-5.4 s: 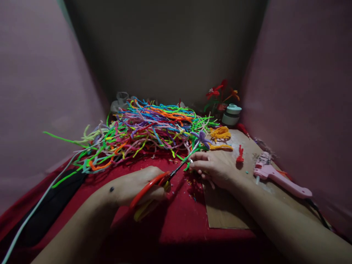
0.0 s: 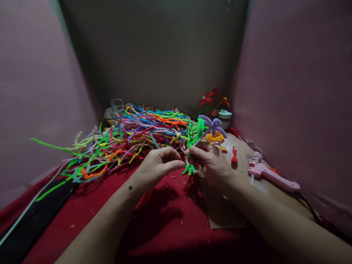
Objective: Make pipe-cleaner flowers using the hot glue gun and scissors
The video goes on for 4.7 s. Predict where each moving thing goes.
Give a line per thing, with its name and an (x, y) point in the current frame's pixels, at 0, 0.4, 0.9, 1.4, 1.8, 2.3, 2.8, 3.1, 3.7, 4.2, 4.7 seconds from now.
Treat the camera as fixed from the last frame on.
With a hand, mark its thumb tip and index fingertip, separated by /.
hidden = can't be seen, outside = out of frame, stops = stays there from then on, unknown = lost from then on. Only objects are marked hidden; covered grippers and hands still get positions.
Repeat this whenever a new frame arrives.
purple pipe-cleaner flower with green leaf: (203, 133) (198, 138) (184, 142) (179, 142) (184, 151) (186, 146) (186, 146) (189, 144) (183, 146) (180, 142) (228, 125)
left hand: (186, 165)/(183, 166) (187, 163)/(191, 166) (181, 153)/(176, 154) (189, 157)/(181, 153) (183, 161)/(190, 160) (185, 160)/(184, 157) (176, 156)/(178, 150) (169, 156)/(173, 149) (180, 150)/(181, 155) (176, 149)/(173, 150) (185, 162)/(186, 167)
right hand: (189, 148)/(191, 154) (184, 155)/(186, 158) (177, 164)/(185, 165) (176, 169)/(181, 168) (175, 171)/(174, 169) (180, 168)/(182, 173) (178, 168)/(183, 173) (181, 165)/(185, 171) (178, 167)/(178, 173) (179, 169)/(180, 174) (223, 131)/(226, 134)

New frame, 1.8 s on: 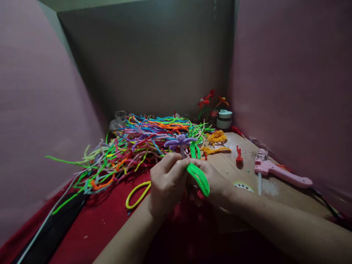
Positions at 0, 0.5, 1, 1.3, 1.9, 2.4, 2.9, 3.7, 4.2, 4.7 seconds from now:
purple pipe-cleaner flower with green leaf: (185, 155) (186, 150) (186, 150) (188, 148) (183, 151) (180, 147) (229, 124) (228, 132) stops
left hand: (185, 165)/(192, 164) (187, 164)/(185, 161) (178, 160)/(179, 155) (169, 161)/(173, 154) (181, 154)/(183, 159) (177, 154)/(175, 155) (189, 165)/(190, 171) (176, 158)/(177, 162) (159, 152)/(160, 158) (135, 165)/(137, 168)
right hand: (178, 176)/(177, 174) (182, 173)/(185, 177) (181, 173)/(186, 177) (183, 170)/(188, 175) (180, 171)/(181, 178) (181, 173)/(183, 178) (225, 131)/(228, 134) (219, 140)/(219, 143) (239, 194)/(230, 184) unknown

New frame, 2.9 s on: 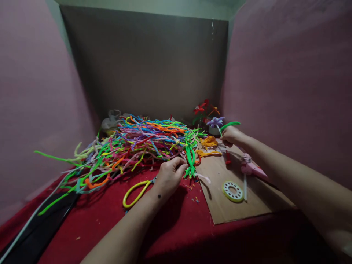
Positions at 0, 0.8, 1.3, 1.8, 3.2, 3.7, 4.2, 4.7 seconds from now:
left hand: (187, 165)/(188, 170) (174, 158)/(175, 162) (158, 152)/(159, 158) (132, 164)/(134, 167) (160, 146)/(164, 143) (160, 149)/(162, 146) (163, 132)/(166, 136) (181, 147)/(189, 140)
right hand: (217, 136)/(219, 139) (213, 143)/(212, 146) (229, 190)/(221, 182) unknown

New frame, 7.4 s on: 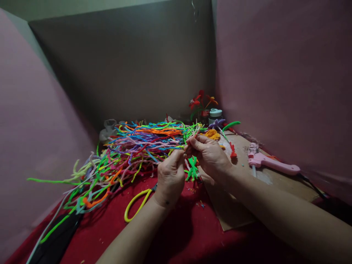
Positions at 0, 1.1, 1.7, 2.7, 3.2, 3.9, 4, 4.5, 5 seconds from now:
thin stem with yellow stamens: (192, 141) (177, 154) (176, 160) (165, 166) (168, 162) (168, 162) (169, 162) (170, 163) (176, 165)
orange pipe-cleaner petal: hidden (212, 149) (212, 149) (212, 149) (212, 149) (207, 149) (207, 148) (184, 157) (188, 152)
left hand: (184, 158)/(189, 160) (180, 148)/(184, 151) (174, 144)/(171, 147) (158, 144)/(160, 145) (170, 148)/(172, 149) (175, 152)/(176, 154) (175, 152)/(176, 153) (176, 152)/(179, 155) (189, 159)/(187, 162)
right hand: (188, 138)/(190, 143) (176, 158)/(179, 168) (174, 165)/(177, 174) (201, 125)/(197, 127) (213, 136)/(207, 136) (217, 145)/(214, 147) (219, 144)/(214, 146) (196, 148)/(190, 151) (191, 153)/(184, 146)

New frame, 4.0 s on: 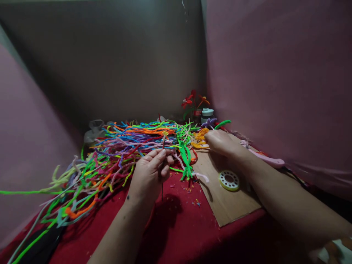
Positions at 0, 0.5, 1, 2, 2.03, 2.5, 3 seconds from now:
thin stem with yellow stamens: (163, 163) (164, 163) (171, 165) (164, 161) (164, 161) (166, 162) (160, 161)
orange pipe-cleaner petal: (201, 147) (180, 155) (185, 150) (183, 142) (183, 142) (187, 142) (172, 140)
pink hot glue gun: (260, 158) (260, 158) (260, 158) (260, 158) (251, 154) (253, 154) hidden
left hand: (170, 152)/(171, 153) (170, 151)/(173, 155) (184, 158)/(181, 161) (179, 157)/(178, 158) (179, 158)/(178, 158) (180, 157)/(178, 158) (175, 153)/(172, 152)
right hand: (211, 143)/(207, 145) (190, 147)/(184, 150) (186, 152)/(178, 146) (243, 147)/(234, 139) (249, 150)/(240, 142) (258, 159)/(251, 153) unknown

